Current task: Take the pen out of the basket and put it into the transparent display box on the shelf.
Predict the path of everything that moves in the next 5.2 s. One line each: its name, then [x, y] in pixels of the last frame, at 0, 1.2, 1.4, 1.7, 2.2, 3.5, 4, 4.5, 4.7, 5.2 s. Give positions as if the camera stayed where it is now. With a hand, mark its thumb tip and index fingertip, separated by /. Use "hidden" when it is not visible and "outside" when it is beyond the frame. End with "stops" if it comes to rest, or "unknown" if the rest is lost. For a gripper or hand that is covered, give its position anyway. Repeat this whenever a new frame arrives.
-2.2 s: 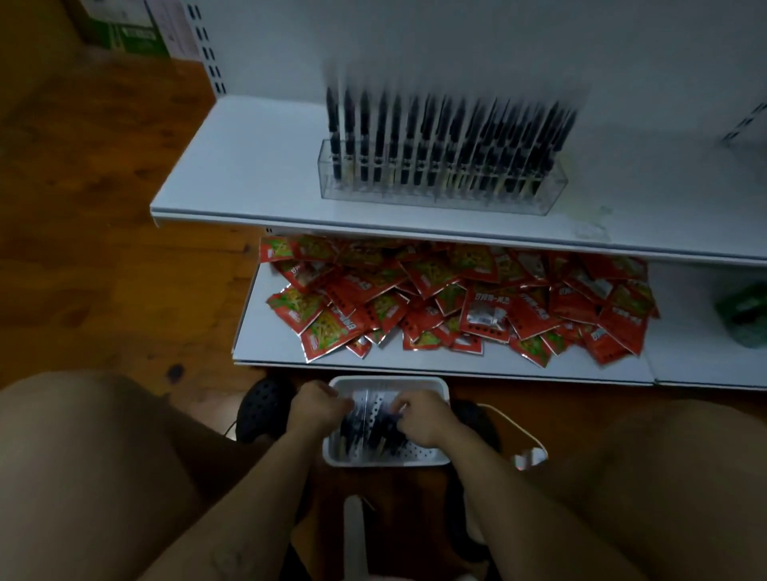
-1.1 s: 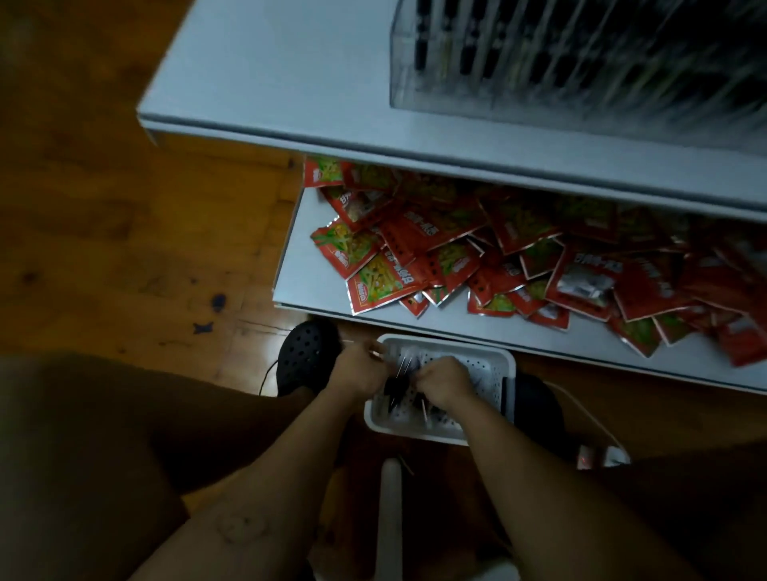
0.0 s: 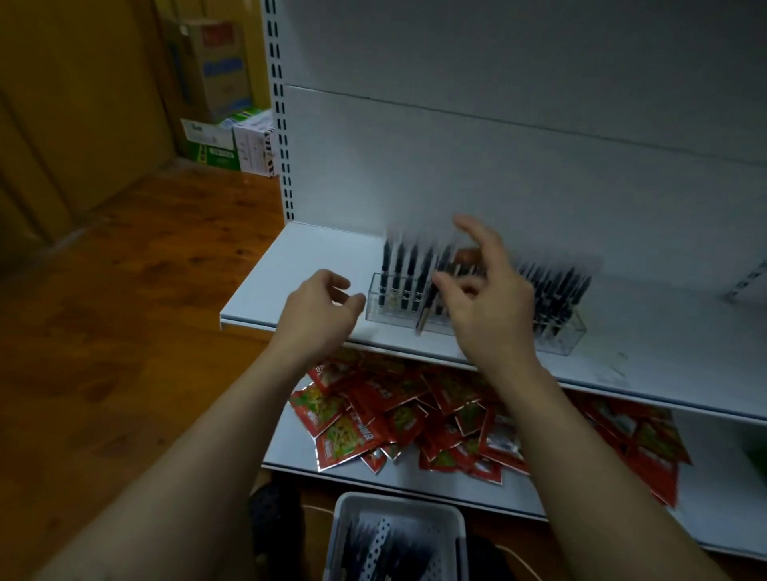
black pen with clear cap: hidden hidden hidden hidden hidden [404, 433] [420, 250] [404, 245] [397, 262] [399, 270]
left hand: [365, 289]/[350, 280] [366, 353]/[347, 375] [374, 429]/[358, 444] [352, 515]/[340, 525] [342, 518]/[339, 530] [380, 379]/[376, 381] [364, 286]/[355, 285] [372, 279]/[372, 280] [372, 278]/[374, 279] [368, 279]/[359, 276]
right hand: [438, 269]/[456, 211] [402, 362]/[389, 361] [398, 457]/[383, 458] [384, 536]/[381, 547] outside/[346, 558] [393, 425]/[404, 440] [420, 240]/[437, 194] [405, 232]/[419, 193] [401, 241]/[404, 209] [421, 290]/[433, 230]

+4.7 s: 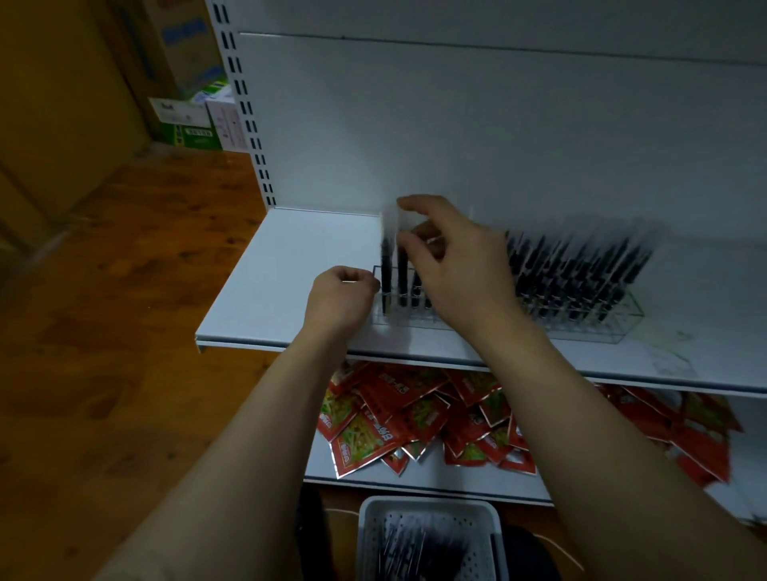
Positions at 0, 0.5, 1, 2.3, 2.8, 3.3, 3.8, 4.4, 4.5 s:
black pen with clear cap: hidden hidden hidden hidden hidden [396, 571] [445, 441] [434, 237] [436, 236]
left hand: [372, 274]/[376, 274] [368, 277]/[357, 273] [417, 490]/[406, 486] [375, 526]/[365, 526] [371, 546]/[367, 545] [382, 523]/[385, 526] [414, 419]/[408, 418] [362, 273]/[352, 268] [370, 273]/[360, 276]
right hand: [405, 229]/[404, 186] [436, 291]/[447, 211] [448, 504]/[438, 484] outside/[380, 575] outside/[373, 574] outside/[397, 576] [434, 446]/[443, 401] [437, 230]/[452, 174] [439, 227]/[455, 172]

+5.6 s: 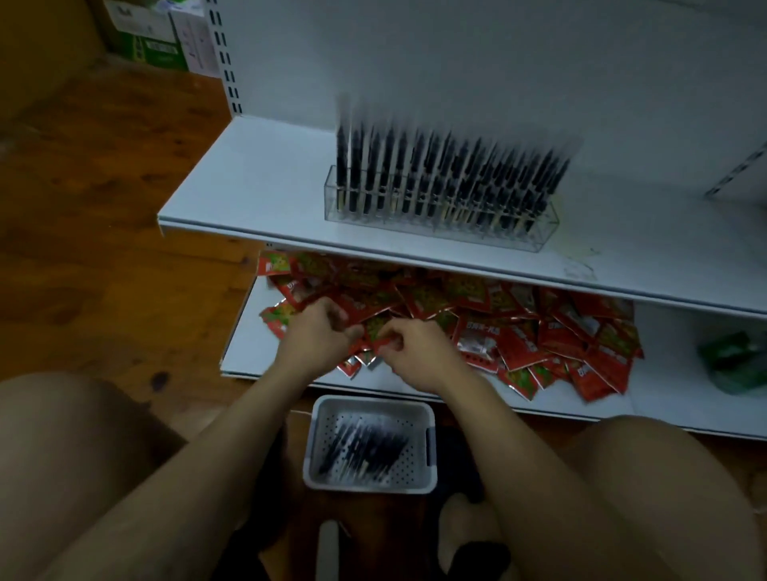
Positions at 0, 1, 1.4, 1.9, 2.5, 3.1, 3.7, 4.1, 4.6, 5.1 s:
black pen with clear cap: hidden hidden hidden [356, 411] [397, 174] [395, 122] hidden hidden hidden hidden
left hand: [365, 325]/[347, 322] [314, 434]/[304, 434] [324, 422]/[314, 424] [340, 377]/[328, 371] [334, 192]/[331, 195] [330, 172]/[329, 174] [326, 182]/[310, 180] [354, 322]/[341, 322] [337, 440]/[334, 447] [341, 447]/[342, 448]
right hand: [380, 346]/[374, 340] [330, 448]/[332, 441] [334, 438]/[330, 448] [357, 413]/[355, 368] [395, 145]/[409, 92] [403, 95]/[414, 64] [415, 176]/[413, 134] [387, 338]/[384, 332] [387, 463]/[396, 472] [368, 463]/[370, 453]

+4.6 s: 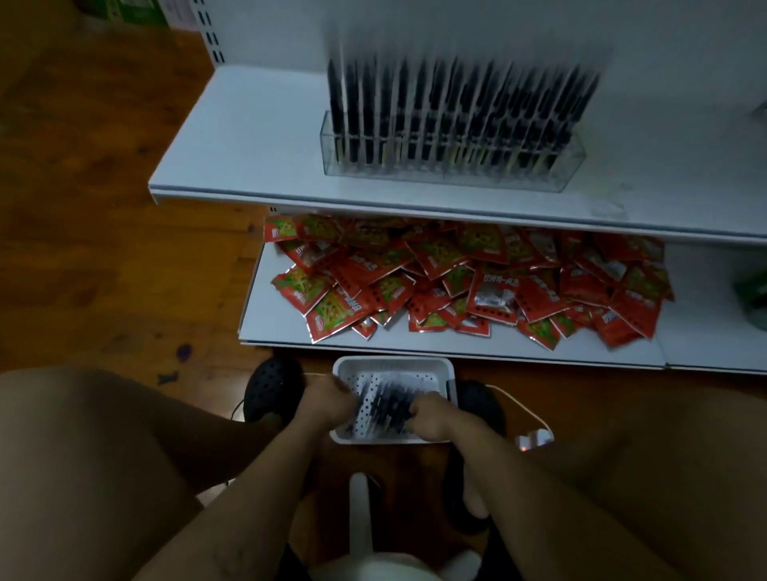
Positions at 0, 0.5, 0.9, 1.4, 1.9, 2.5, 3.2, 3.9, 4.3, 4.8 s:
black pen with clear cap: hidden hidden [394, 410] [383, 374] [444, 139] [402, 81] hidden hidden hidden hidden
left hand: [357, 400]/[355, 407] [363, 406]/[364, 406] [363, 383]/[362, 386] [378, 334]/[369, 337] [345, 160]/[337, 163] [330, 117]/[322, 124] [328, 147]/[310, 140] [357, 331]/[347, 325] [368, 410]/[364, 416] [359, 400]/[359, 397]
right hand: [408, 419]/[418, 426] [390, 419]/[392, 409] [392, 402]/[388, 412] [382, 369]/[387, 347] [429, 138]/[495, 24] [404, 56]/outside [426, 109]/[428, 9] [412, 393]/[418, 403] [391, 408]/[402, 403] [399, 404]/[409, 410]

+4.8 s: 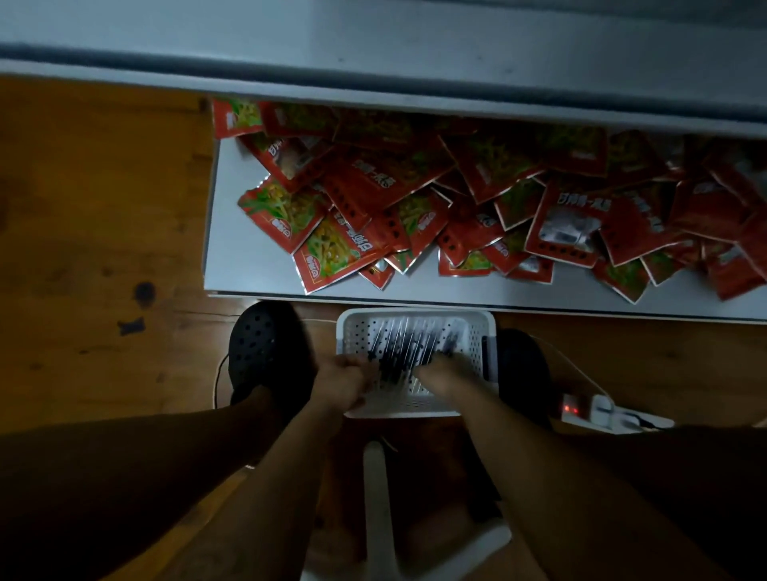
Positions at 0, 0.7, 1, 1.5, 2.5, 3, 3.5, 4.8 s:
black pen with clear cap: hidden [415, 366] [434, 344] hidden hidden hidden hidden hidden
left hand: [372, 371]/[372, 369] [398, 351]/[385, 338] [412, 327]/[386, 314] outside outside [387, 372]/[361, 340] [380, 383]/[362, 365] [404, 317]/[399, 314]
right hand: [422, 367]/[433, 367] [409, 371]/[418, 339] [417, 312]/[429, 337] unknown

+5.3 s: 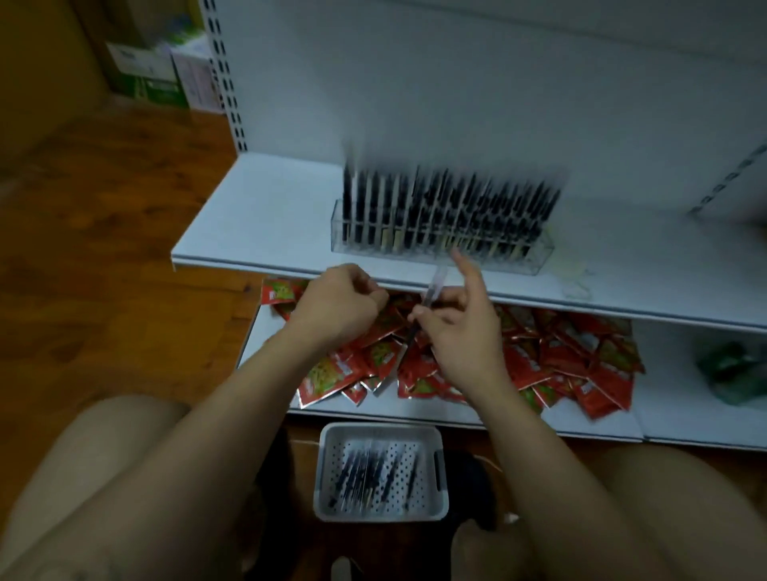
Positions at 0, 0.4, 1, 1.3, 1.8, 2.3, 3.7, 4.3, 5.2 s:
black pen with clear cap: [416, 321] [465, 162] [434, 189] hidden hidden hidden hidden hidden hidden
black pen with clear cap: [411, 482] [411, 482] [411, 482] [411, 482] [411, 482] [411, 482] [390, 447] [457, 254] [461, 176]
left hand: [386, 286]/[379, 290] [339, 200]/[318, 182] [334, 210]/[341, 189] [338, 205]/[331, 184] [386, 304]/[386, 308] [358, 437]/[358, 438] [380, 405]/[377, 414] [371, 259]/[366, 263] [340, 202]/[327, 208]
right hand: [416, 307]/[445, 250] [465, 148]/[500, 97] [440, 164]/[445, 133] [444, 195]/[449, 130] [415, 335]/[410, 318] [438, 452]/[435, 449] [393, 455]/[394, 433] [455, 241]/[480, 188] [465, 159]/[487, 112]

